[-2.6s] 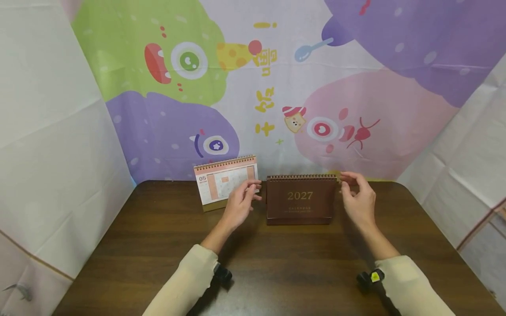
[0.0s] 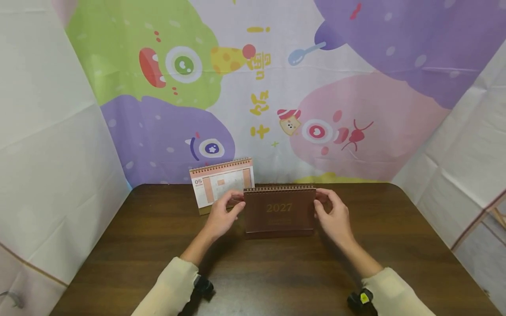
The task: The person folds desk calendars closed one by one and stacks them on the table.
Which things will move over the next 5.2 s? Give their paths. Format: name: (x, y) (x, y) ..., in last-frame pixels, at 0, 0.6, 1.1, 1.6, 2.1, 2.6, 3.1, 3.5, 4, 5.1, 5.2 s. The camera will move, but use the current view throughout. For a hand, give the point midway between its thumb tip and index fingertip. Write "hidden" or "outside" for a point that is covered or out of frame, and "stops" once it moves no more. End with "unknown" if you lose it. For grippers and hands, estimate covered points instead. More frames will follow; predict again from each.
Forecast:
brown 2027 desk calendar: (279, 212) (277, 212) (277, 212) (280, 214) (282, 215) (282, 216) (282, 225) (283, 229) (284, 231) stops
left hand: (244, 197) (241, 195) (241, 195) (244, 196) (243, 194) (245, 196) (246, 201) (248, 207) (251, 212) (250, 207) (252, 207)
right hand: (309, 194) (308, 190) (307, 192) (309, 190) (311, 192) (309, 193) (305, 198) (301, 203) (302, 207) (293, 208) (291, 208)

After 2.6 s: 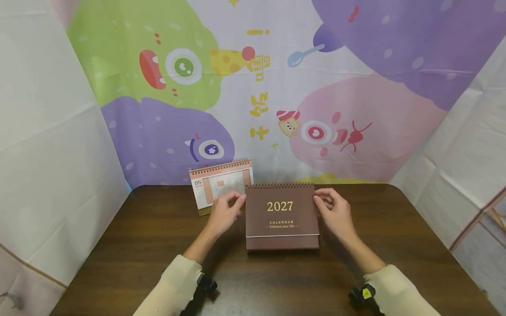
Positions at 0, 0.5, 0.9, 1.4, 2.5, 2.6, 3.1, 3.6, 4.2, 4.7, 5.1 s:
brown 2027 desk calendar: (281, 217) (282, 226) (282, 230) (283, 232) (283, 235) (283, 236) stops
left hand: (244, 197) (246, 202) (247, 208) (250, 213) (249, 208) (252, 208) (265, 219) (271, 229) (271, 231) stops
right hand: (309, 193) (304, 199) (300, 204) (301, 208) (292, 209) (290, 209) (281, 217) (276, 228) (275, 230) stops

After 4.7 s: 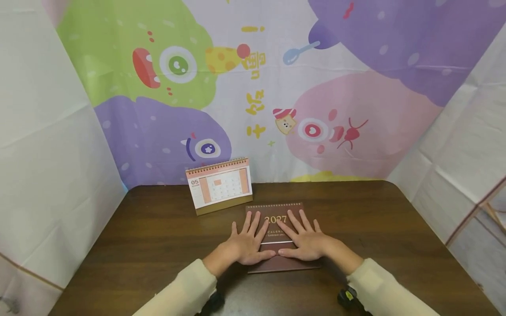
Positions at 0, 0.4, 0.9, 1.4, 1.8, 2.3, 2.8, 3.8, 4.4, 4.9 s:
brown 2027 desk calendar: (279, 237) (279, 237) (279, 237) (278, 236) (280, 237) (279, 236) (271, 240) (240, 244) (219, 248) (193, 252)
left hand: (268, 232) (269, 232) (269, 231) (257, 219) (247, 212) (251, 217) (243, 221) (216, 221) (198, 223) (176, 225)
right hand: (272, 230) (272, 230) (273, 230) (281, 219) (292, 211) (291, 217) (285, 219) (256, 223) (236, 229) (214, 235)

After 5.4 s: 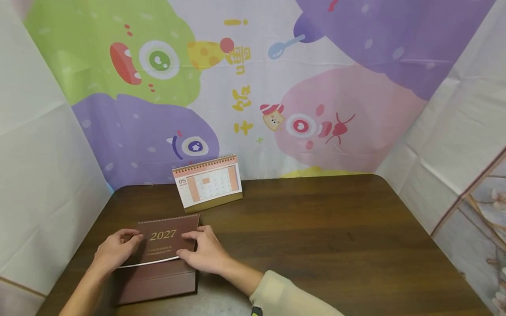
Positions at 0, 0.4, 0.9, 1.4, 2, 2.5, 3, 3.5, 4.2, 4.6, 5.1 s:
brown 2027 desk calendar: (160, 257) (144, 258) stops
left hand: (144, 229) (127, 228) (121, 227) (122, 226) (122, 227) (127, 224) (145, 209) (164, 200) (172, 187) (178, 187) (184, 189)
right hand: (180, 239) (165, 238) (160, 237) (161, 237) (162, 239) (167, 233) (180, 220) (206, 206) (234, 181) (239, 170) (237, 171)

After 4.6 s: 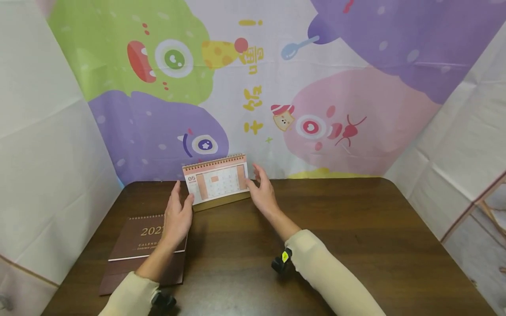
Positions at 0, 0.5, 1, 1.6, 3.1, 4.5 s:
white and pink desk calendar: (217, 182) (218, 182) (217, 182) (219, 182) (220, 185) (223, 191)
left hand: (187, 184) (192, 187) (195, 187) (196, 183) (203, 181) (210, 180)
right hand: (248, 170) (245, 171) (245, 172) (246, 177) (251, 174) (246, 190)

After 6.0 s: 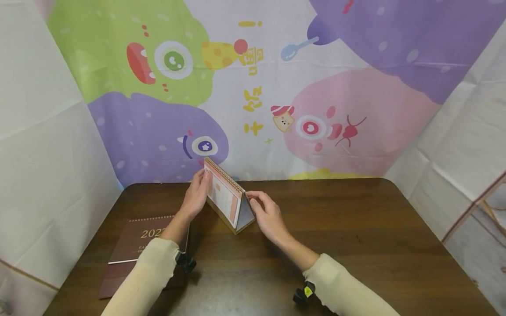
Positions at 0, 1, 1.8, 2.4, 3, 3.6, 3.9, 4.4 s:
right hand: (246, 195) (251, 204) (251, 202) (253, 200) (254, 195) (253, 187) (251, 186) (244, 189)

